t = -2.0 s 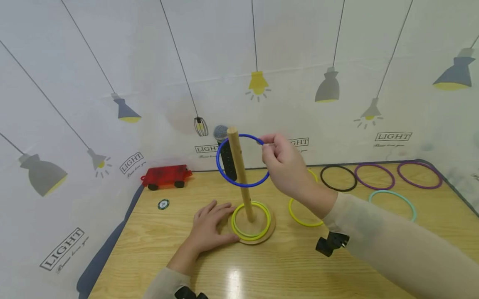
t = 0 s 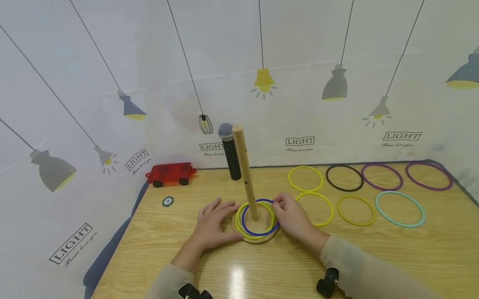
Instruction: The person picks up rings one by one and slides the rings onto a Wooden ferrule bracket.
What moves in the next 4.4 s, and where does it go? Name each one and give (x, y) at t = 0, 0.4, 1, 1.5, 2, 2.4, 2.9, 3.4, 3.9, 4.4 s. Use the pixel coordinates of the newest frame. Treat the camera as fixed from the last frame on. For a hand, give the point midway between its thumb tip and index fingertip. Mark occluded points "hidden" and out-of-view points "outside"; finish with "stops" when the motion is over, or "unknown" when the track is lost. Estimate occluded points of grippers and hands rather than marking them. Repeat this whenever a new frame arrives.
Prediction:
turquoise plastic ring: (400, 208) (400, 208) (400, 208) (400, 208) (400, 208) (400, 208) (400, 208) (400, 208) (401, 209) (406, 219)
right hand: (272, 200) (267, 202) (270, 203) (273, 204) (299, 210) (337, 202) (402, 196) (419, 203) (417, 208) (420, 208)

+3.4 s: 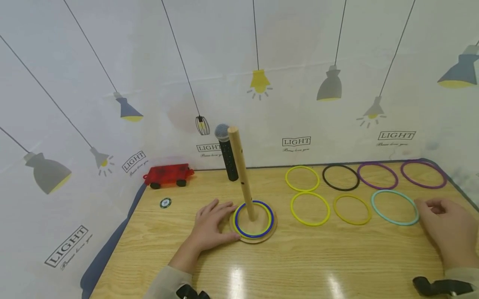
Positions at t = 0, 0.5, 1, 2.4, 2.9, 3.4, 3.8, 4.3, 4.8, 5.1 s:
turquoise plastic ring: (395, 208) (396, 207) (401, 217) (404, 211) (406, 207) (399, 205) (375, 201) (348, 196) (317, 188) (300, 185)
right hand: (414, 202) (412, 206) (415, 206) (418, 195) (415, 192) (405, 191) (382, 185) (354, 177) (323, 168) (304, 162)

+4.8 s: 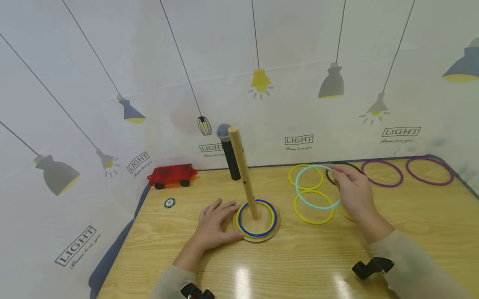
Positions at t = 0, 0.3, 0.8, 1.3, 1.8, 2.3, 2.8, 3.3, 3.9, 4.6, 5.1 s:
turquoise plastic ring: (319, 187) (302, 184) (280, 172) (278, 156) (263, 146) (251, 149) (246, 153) (248, 170) (253, 197) (258, 215) (261, 217)
right hand: (326, 166) (307, 161) (285, 149) (282, 133) (270, 122) (257, 125) (252, 130) (253, 147) (255, 174) (263, 191) (266, 194)

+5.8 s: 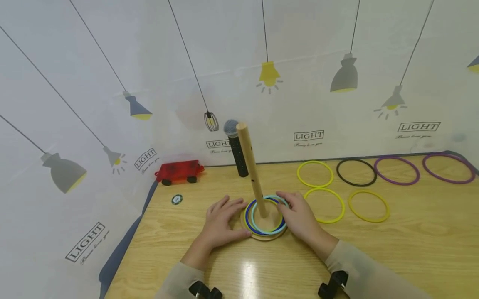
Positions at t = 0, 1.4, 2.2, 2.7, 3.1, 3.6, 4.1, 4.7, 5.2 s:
golden yellow plastic ring: (368, 207) (368, 207) (368, 207) (368, 207) (368, 207) (370, 206) (377, 211) (385, 224) (381, 219)
right hand: (276, 195) (277, 200) (317, 207) (363, 201) (376, 202) (384, 205) (388, 207) stops

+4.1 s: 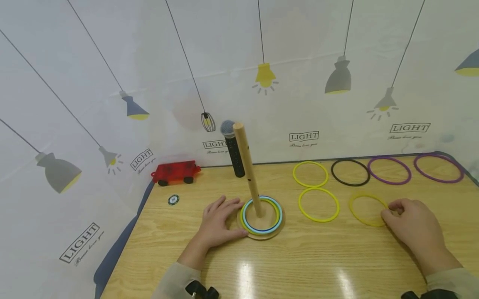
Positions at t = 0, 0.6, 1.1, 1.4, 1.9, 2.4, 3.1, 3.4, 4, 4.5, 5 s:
golden yellow plastic ring: (370, 210) (378, 222) (374, 217) (378, 217) (375, 211) (377, 209) (378, 212) (378, 209) (375, 209) (372, 210) (357, 212)
right hand: (381, 206) (382, 208) (382, 206) (386, 204) (384, 199) (380, 193) (382, 196) (385, 197) (380, 196) (378, 196) (363, 201)

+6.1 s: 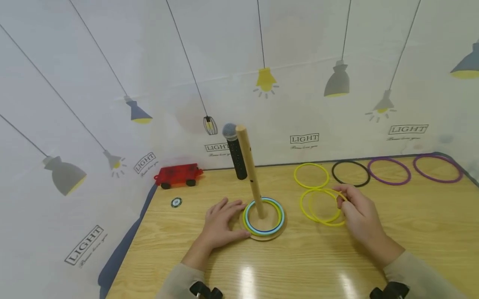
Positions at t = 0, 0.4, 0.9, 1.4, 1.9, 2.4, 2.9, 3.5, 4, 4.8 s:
golden yellow plastic ring: (329, 207) (315, 195) (293, 171) (273, 162) (262, 153) (255, 148) (247, 148) (252, 169) (257, 196) (264, 216)
right hand: (334, 193) (320, 182) (301, 156) (284, 149) (275, 139) (267, 134) (259, 134) (259, 153) (263, 181) (266, 197)

